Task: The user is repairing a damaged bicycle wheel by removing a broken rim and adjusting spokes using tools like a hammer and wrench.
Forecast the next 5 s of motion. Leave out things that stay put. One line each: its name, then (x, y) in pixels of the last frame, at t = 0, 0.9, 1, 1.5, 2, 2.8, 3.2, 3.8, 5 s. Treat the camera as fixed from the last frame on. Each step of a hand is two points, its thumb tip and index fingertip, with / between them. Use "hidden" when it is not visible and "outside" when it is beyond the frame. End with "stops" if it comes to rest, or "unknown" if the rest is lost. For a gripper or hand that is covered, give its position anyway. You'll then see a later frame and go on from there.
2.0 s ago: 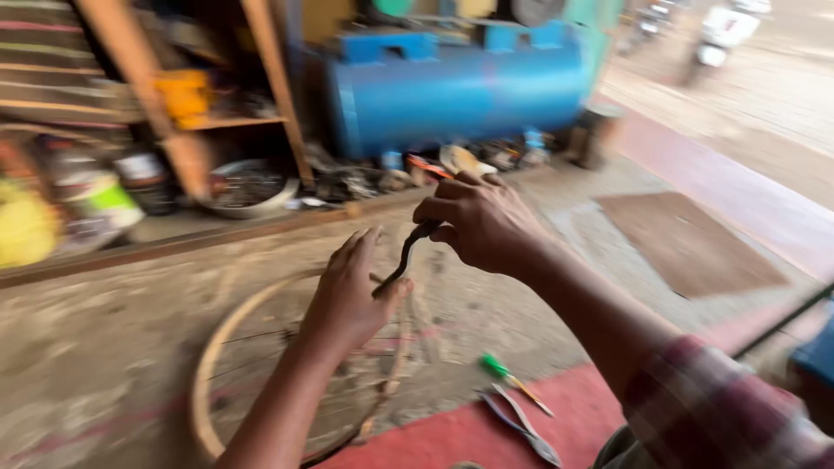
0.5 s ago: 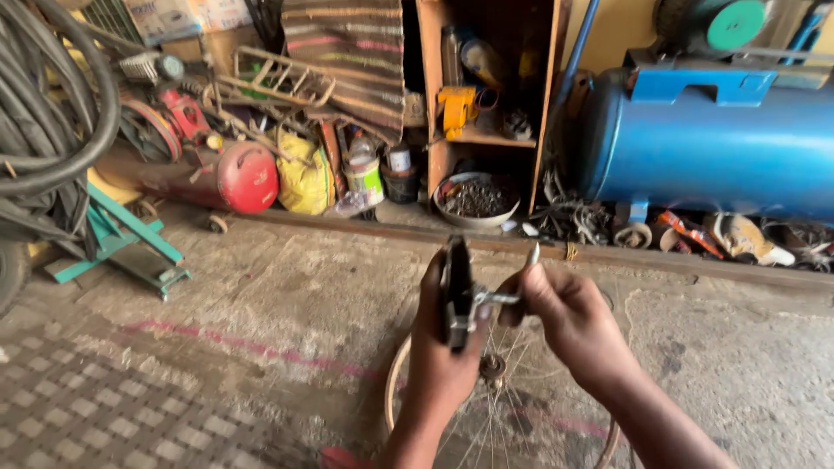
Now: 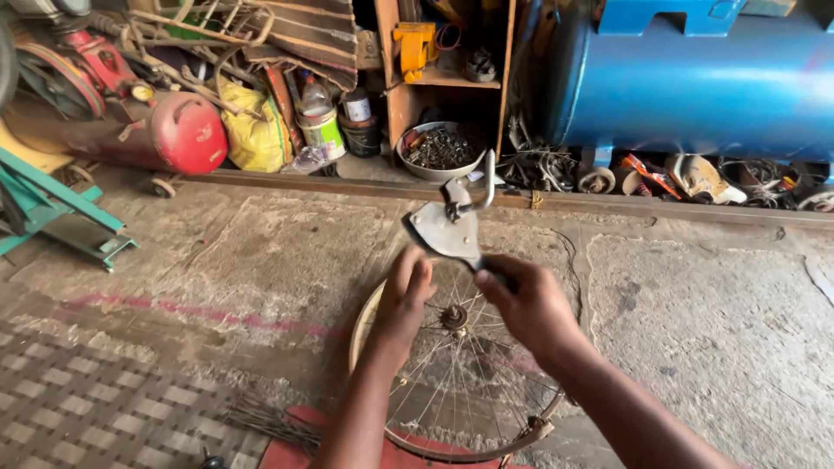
rusty bicycle wheel with broken rim: (456, 341) (456, 341) (456, 341) (465, 292) (437, 168) (488, 121) (485, 135) (480, 175) (439, 309)
long-handled freewheel wrench with screw clamp: (467, 253) (555, 212) (558, 216) (588, 217) (608, 205) (604, 176) (589, 171) (544, 181) (526, 219)
left hand: (424, 265)/(420, 252) (388, 379)/(374, 383) (379, 378)/(372, 389) (389, 316)/(391, 320) (365, 215)/(347, 204) (356, 221)/(336, 221) (350, 195)/(279, 171) (463, 234)/(420, 152) (443, 284)/(432, 298)
right hand: (476, 279)/(475, 264) (561, 228)/(563, 227) (560, 231)/(563, 232) (556, 223)/(570, 235) (573, 204)/(564, 215) (595, 150)/(573, 160) (570, 147)/(559, 142) (506, 186)/(511, 173) (528, 248)/(533, 227)

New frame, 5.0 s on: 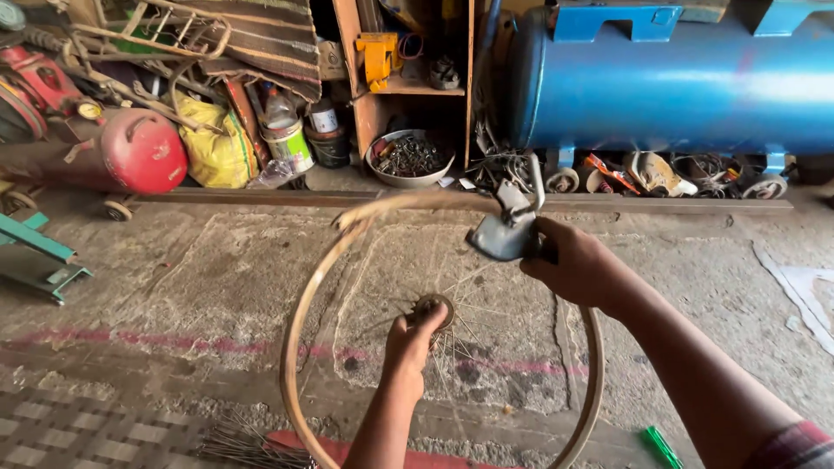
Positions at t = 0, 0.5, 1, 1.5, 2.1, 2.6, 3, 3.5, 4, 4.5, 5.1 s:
rusty bicycle wheel with broken rim: (437, 332) (417, 326) (431, 291) (400, 258) (376, 212) (353, 178) (348, 181) (354, 186) (371, 198) (377, 200) (358, 218)
long-handled freewheel wrench with screw clamp: (519, 240) (524, 298) (509, 292) (512, 284) (501, 273) (472, 256) (467, 261) (463, 270) (471, 280) (469, 276) (459, 267)
left hand: (440, 307)/(429, 322) (422, 306)/(425, 312) (470, 296)/(449, 285) (498, 289)/(443, 257) (503, 283)/(440, 231) (477, 270)/(430, 221) (466, 272)/(425, 224) (466, 278)/(426, 229) (470, 287)/(434, 237) (471, 285)/(443, 249) (462, 268)/(427, 243)
right hand: (523, 268)/(525, 247) (527, 310)/(510, 265) (520, 308)/(518, 271) (520, 295)/(514, 240) (498, 295)/(513, 260) (478, 281)/(495, 217) (474, 279)/(494, 220) (470, 294)/(495, 240) (474, 297)/(499, 245) (473, 294)/(500, 245) (465, 291)/(493, 232)

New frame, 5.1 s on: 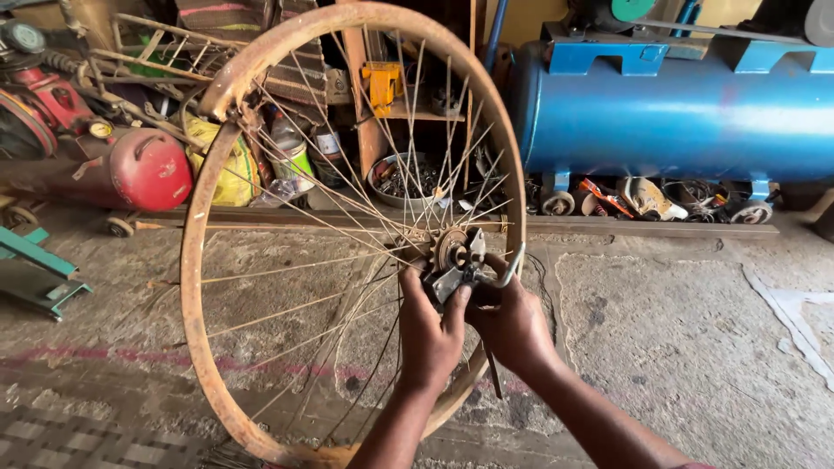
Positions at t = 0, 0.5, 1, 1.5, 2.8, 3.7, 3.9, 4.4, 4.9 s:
rusty bicycle wheel with broken rim: (367, 237) (345, 245) (341, 237) (337, 230) (336, 223) (366, 229) (364, 231) (360, 234) (365, 243)
long-handled freewheel wrench with screw clamp: (459, 287) (448, 301) (447, 296) (445, 290) (451, 283) (467, 299) (469, 297) (463, 295) (462, 311)
left hand: (462, 287)/(428, 262) (445, 283)/(420, 266) (439, 277)/(413, 260) (442, 276)/(410, 255) (441, 273)/(411, 250) (456, 274)/(417, 249) (453, 273)/(418, 247) (418, 265)/(424, 256) (420, 272)/(424, 270)
right hand: (464, 310)/(491, 253) (482, 289)/(497, 273) (465, 331)/(476, 273) (484, 265)/(499, 254) (484, 274)/(504, 257) (508, 254)/(498, 256) (486, 280)/(499, 247) (459, 314)/(469, 267) (510, 252)/(499, 259)

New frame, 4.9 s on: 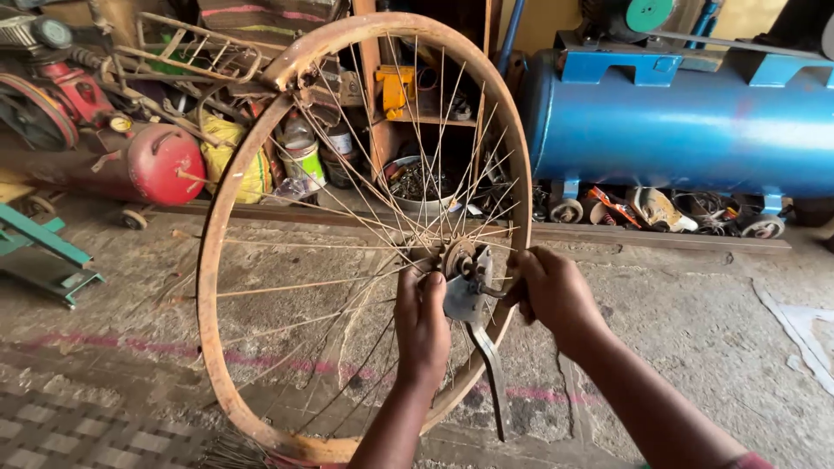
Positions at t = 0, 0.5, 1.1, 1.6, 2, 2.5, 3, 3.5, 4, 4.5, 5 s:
rusty bicycle wheel with broken rim: (378, 245) (380, 243) (393, 251) (408, 276) (396, 303) (409, 293) (446, 371) (457, 377) (460, 369) (464, 362) (470, 372)
long-handled freewheel wrench with screw clamp: (472, 315) (460, 324) (459, 330) (467, 320) (455, 351) (436, 334) (430, 376) (437, 383) (445, 379) stops
left hand: (432, 275)/(435, 273) (424, 272)/(428, 268) (420, 264)/(426, 282) (430, 275)/(443, 276) (436, 284)/(411, 293) (445, 420)/(444, 437) (413, 419)/(394, 436) (401, 408)/(377, 421) (410, 401)/(391, 409) (420, 400)/(404, 411) (417, 410)/(406, 412)
right hand: (521, 258)/(509, 265) (487, 296)/(483, 317) (470, 365)/(452, 335) (462, 303)/(468, 306) (466, 301)/(458, 306) (449, 274)/(436, 275) (469, 323)/(463, 306) (463, 369)/(447, 334) (470, 361)/(468, 349) (479, 357)/(491, 366) (467, 354)/(477, 365)

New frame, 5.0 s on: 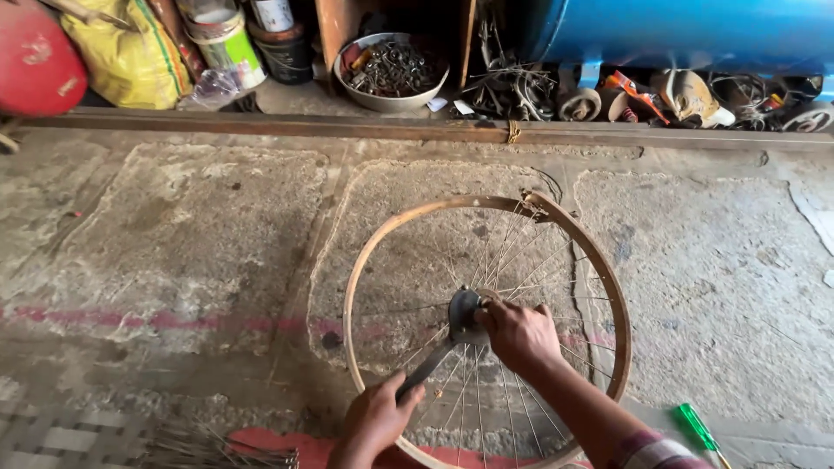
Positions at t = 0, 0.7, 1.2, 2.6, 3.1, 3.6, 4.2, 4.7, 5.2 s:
rusty bicycle wheel with broken rim: (485, 332) (473, 329) (472, 320) (468, 315) (458, 304) (467, 308) (486, 308) (489, 291) (474, 294)
long-handled freewheel wrench with screw clamp: (453, 336) (447, 337) (434, 332) (457, 336) (458, 320) (488, 320) (520, 300) (516, 290) (509, 289)
left hand: (421, 386)/(406, 383) (423, 391)/(408, 409) (408, 375)/(387, 398) (426, 382)/(437, 403) (399, 370)/(377, 367) (357, 393)/(367, 408) (375, 363)/(396, 374) (376, 352)/(402, 355) (399, 393)/(413, 394)
right hand: (481, 312)/(492, 321) (475, 317)/(474, 307) (437, 299)/(427, 301) (462, 370)/(494, 343) unknown

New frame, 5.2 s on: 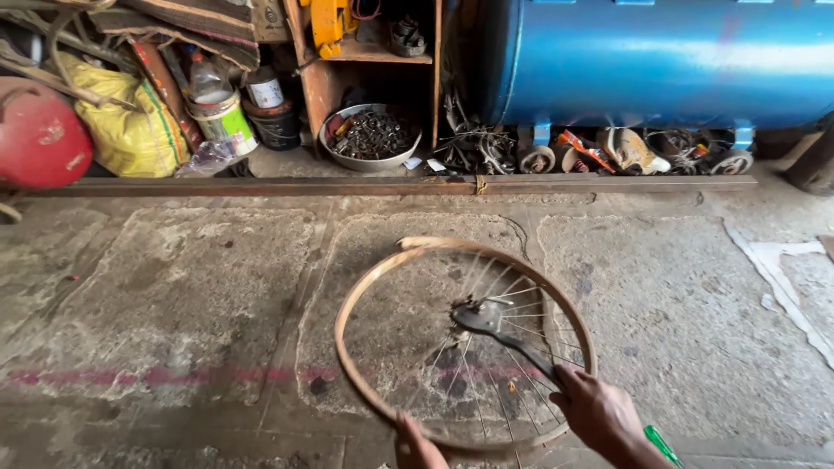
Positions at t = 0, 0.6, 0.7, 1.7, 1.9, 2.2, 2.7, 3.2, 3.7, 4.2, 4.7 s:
rusty bicycle wheel with broken rim: (464, 341) (422, 314) (428, 312) (446, 325) (441, 314) (443, 325) (461, 338) (431, 354) (440, 352) (422, 334) (420, 347)
long-handled freewheel wrench with screw clamp: (495, 335) (468, 308) (467, 309) (474, 332) (469, 318) (478, 317) (491, 325) (473, 367) (479, 361) (464, 348) (449, 342)
left hand: (400, 437)/(415, 438) (377, 250)/(355, 249) (386, 219)/(368, 243) (438, 222)/(397, 212) (438, 218)/(396, 210) (417, 222)/(367, 214) (428, 178)/(412, 186) (383, 203)/(382, 212) (401, 199)/(387, 201) (365, 193)/(344, 214) (404, 282)/(328, 286)
right hand: (553, 394)/(554, 374) (510, 388)/(516, 386) (513, 389)/(516, 391) (547, 405)/(532, 415) (532, 407)/(529, 402) (552, 421)/(566, 411) (563, 397)/(566, 377) (546, 457)/(537, 420) (549, 450)/(538, 410) (516, 424)/(514, 409) (516, 428)/(508, 383)

